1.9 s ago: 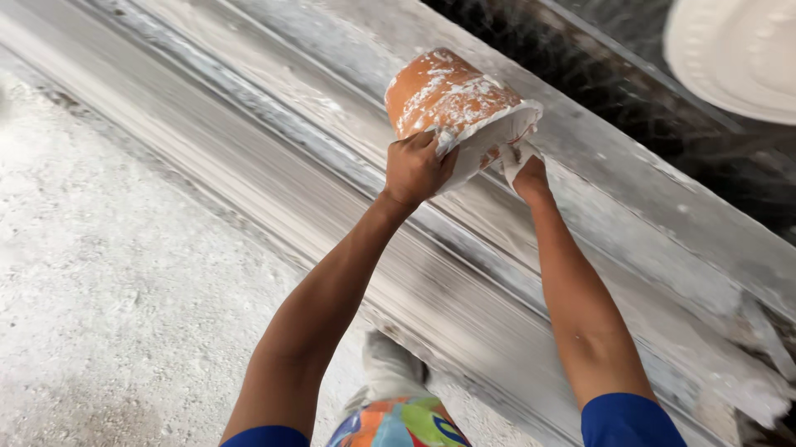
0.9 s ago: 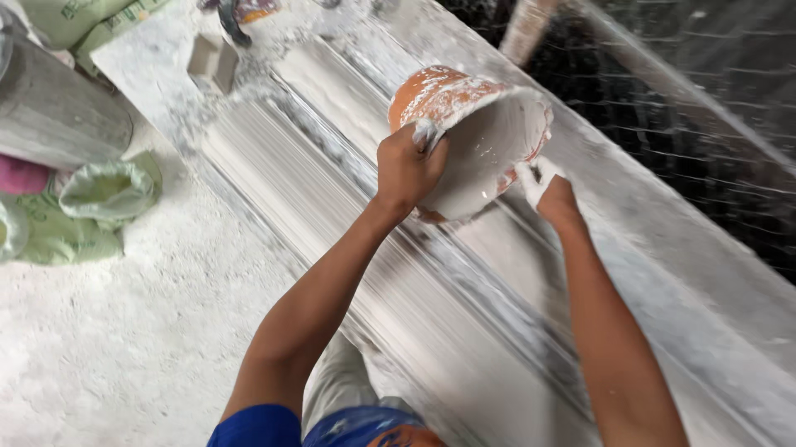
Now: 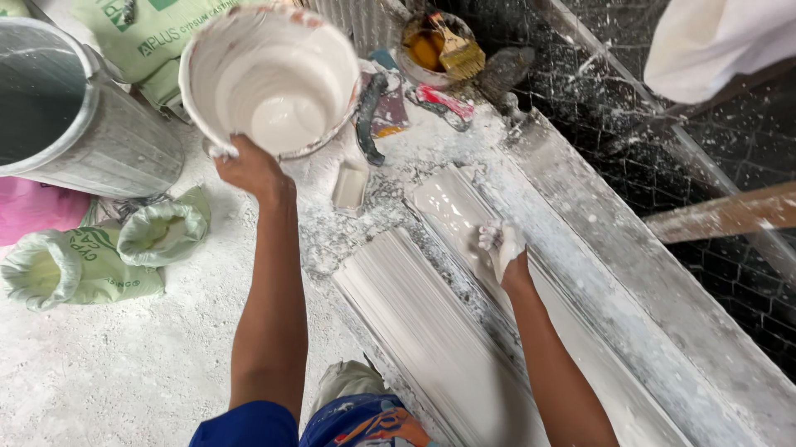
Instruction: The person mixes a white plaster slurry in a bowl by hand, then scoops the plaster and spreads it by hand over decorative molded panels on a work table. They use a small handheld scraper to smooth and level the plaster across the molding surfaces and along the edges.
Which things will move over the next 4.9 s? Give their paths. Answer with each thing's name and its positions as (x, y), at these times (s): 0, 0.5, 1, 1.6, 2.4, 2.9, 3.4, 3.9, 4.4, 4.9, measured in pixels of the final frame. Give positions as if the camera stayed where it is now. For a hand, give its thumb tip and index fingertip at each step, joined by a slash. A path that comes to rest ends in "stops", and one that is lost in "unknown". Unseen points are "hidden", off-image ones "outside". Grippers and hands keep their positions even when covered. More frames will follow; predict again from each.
orange plaster-coated bucket: (271, 82) (259, 134) (247, 143) stops
red plastic scraper: (444, 102) (444, 102) (444, 102) (450, 111) (417, 185) (424, 185) (436, 191) (440, 189) (437, 190) (456, 209)
left hand: (237, 133)/(226, 127) (232, 209)/(241, 202) (439, 151)/(423, 150) (428, 105)/(420, 107) (406, 224)/(407, 232) (411, 222)/(409, 233) (415, 224)/(413, 239) (419, 226)/(414, 235) (418, 226)/(411, 233) (438, 249)/(425, 241)
right hand: (507, 219)/(488, 224) (508, 231)/(495, 232) (536, 249)/(524, 249) (560, 274)/(548, 274) (463, 233)/(468, 219) (445, 198)/(448, 183) (462, 186)/(466, 175) (441, 198)/(461, 160) (436, 200)/(459, 157) (447, 230)/(484, 182)

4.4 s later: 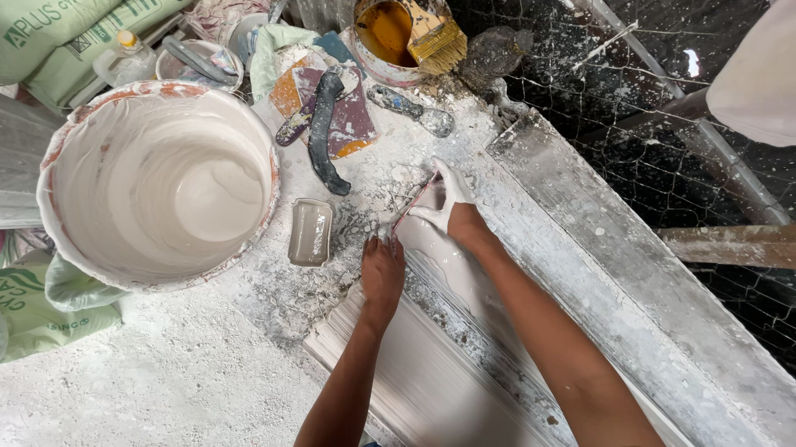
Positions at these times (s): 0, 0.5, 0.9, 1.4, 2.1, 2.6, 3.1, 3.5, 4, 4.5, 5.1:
red plastic scraper: (414, 202) (438, 223) (460, 240) (474, 259) (480, 257) (479, 265) (509, 289) (552, 329) (608, 373) (673, 438) outside
left hand: (395, 240)/(388, 246) (421, 265)/(405, 255) (437, 282)/(430, 267) (455, 300)/(447, 293) (456, 304)/(448, 303) (458, 304)/(455, 281) (488, 329)/(481, 311) (532, 371)/(524, 353) (584, 417)/(583, 401) outside outside
right hand: (413, 213)/(436, 158) (430, 247)/(467, 184) (449, 261)/(488, 204) (468, 276)/(500, 223) (472, 278)/(501, 231) (473, 285)/(493, 229) (497, 309)/(534, 251) (537, 348)/(579, 293) (589, 384)/(632, 335) (650, 445)/(696, 399) outside

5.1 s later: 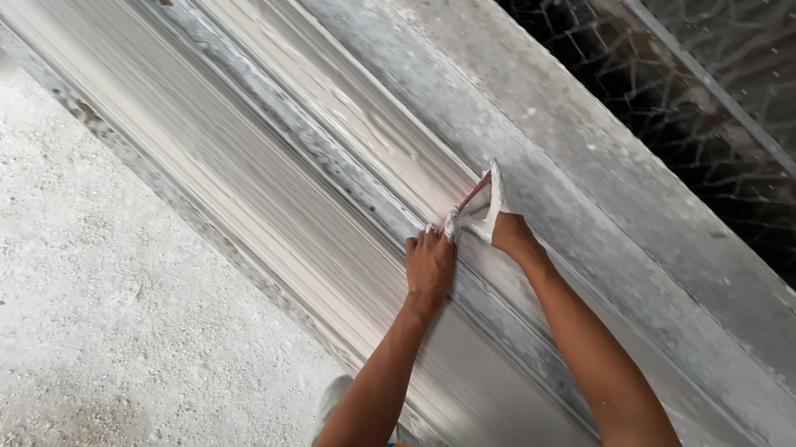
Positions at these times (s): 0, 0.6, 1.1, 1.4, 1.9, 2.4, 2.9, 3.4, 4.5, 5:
red plastic scraper: (470, 195) (582, 301) (671, 395) outside outside outside outside outside (530, 264) (357, 109)
left hand: (452, 244)/(448, 224) (560, 346)/(555, 326) (646, 435)/(645, 410) outside outside outside outside outside (530, 313)/(531, 302) (361, 161)/(368, 155)
right hand: (460, 223)/(499, 158) (571, 332)/(614, 271) (659, 418)/(704, 365) outside/(754, 417) outside outside outside outside (587, 277)/(587, 288) (437, 130)/(435, 145)

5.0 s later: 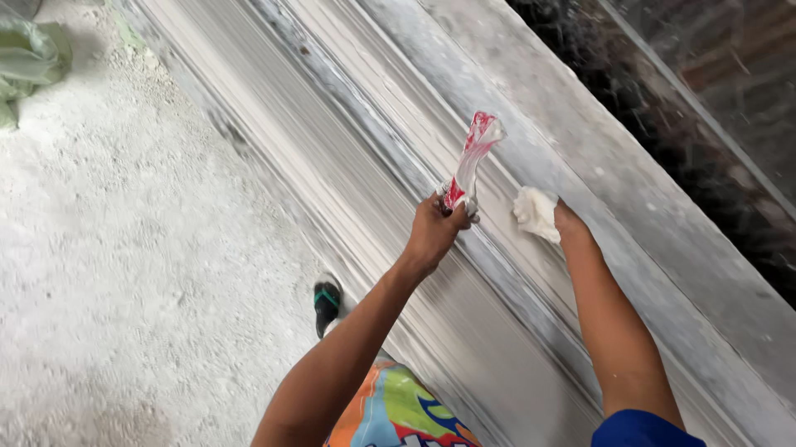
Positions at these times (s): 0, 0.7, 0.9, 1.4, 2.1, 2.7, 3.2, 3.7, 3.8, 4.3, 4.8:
red plastic scraper: (470, 159) outside outside outside outside outside outside outside outside outside outside
left hand: (468, 203)/(470, 198) outside outside outside outside outside outside outside outside outside outside
right hand: (516, 181)/(513, 193) outside outside outside outside outside outside outside outside outside outside

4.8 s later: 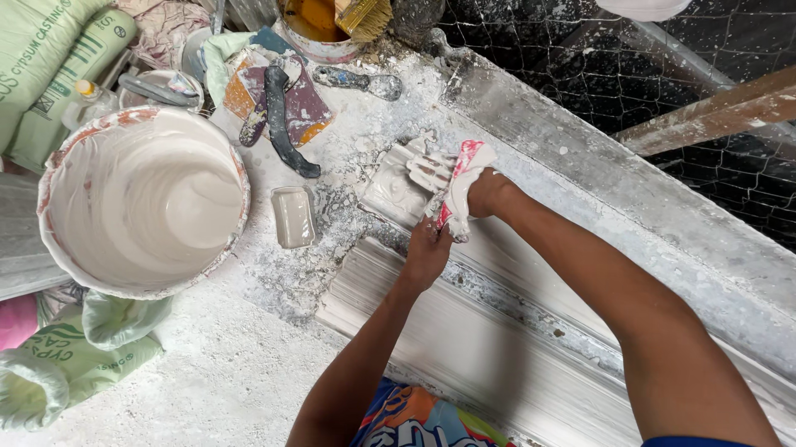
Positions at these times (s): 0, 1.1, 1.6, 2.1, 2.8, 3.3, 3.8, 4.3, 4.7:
orange plaster-coated bucket: (144, 201) (144, 201) (144, 201) (144, 201) (146, 178) (174, 166) (171, 187) (103, 171) (102, 180)
red plastic scraper: (459, 183) (381, 189) (323, 186) (288, 213) (258, 215) stops
left hand: (452, 227)/(453, 217) (382, 229)/(380, 233) (319, 241)/(317, 235) (262, 237)/(266, 233) (145, 239)/(139, 235) (122, 193)/(116, 184) (120, 195)/(107, 174) (45, 184)/(26, 158) (49, 188)/(29, 161)
right hand: (466, 207)/(467, 199) (394, 168)/(411, 131) (409, 104)/(403, 141) (444, 134)/(438, 150) (379, 100)/(377, 92) (161, 148)/(184, 138) (241, 175)/(239, 150) (162, 165)/(154, 120) (173, 185)/(166, 161)

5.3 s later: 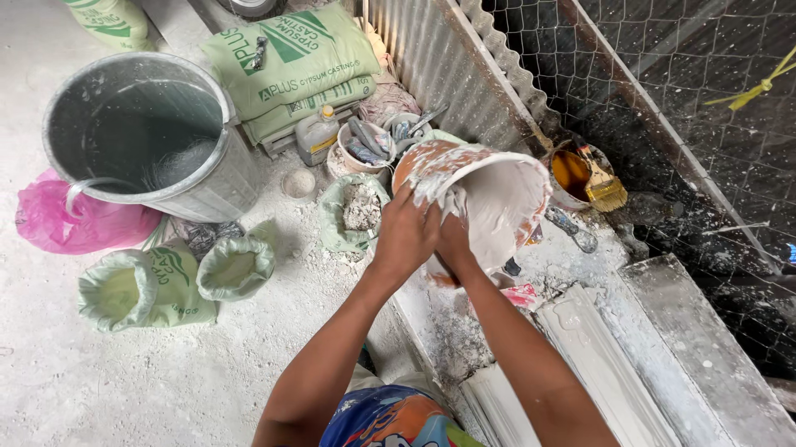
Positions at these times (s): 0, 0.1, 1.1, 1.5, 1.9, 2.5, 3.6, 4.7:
orange plaster-coated bucket: (473, 209) (476, 208) (614, 277) (662, 322) (650, 326) (585, 261) outside outside
left hand: (435, 209)/(439, 193) (442, 210)/(445, 195) (520, 254)/(518, 242) (550, 294)/(545, 280) (532, 299)/(528, 285) (484, 260)/(473, 248) (729, 419)/(740, 403) outside
right hand: (424, 212)/(434, 190) (420, 211)/(428, 195) (597, 288)/(587, 273) outside/(681, 444) (641, 403)/(635, 399) (572, 282)/(560, 283) outside outside

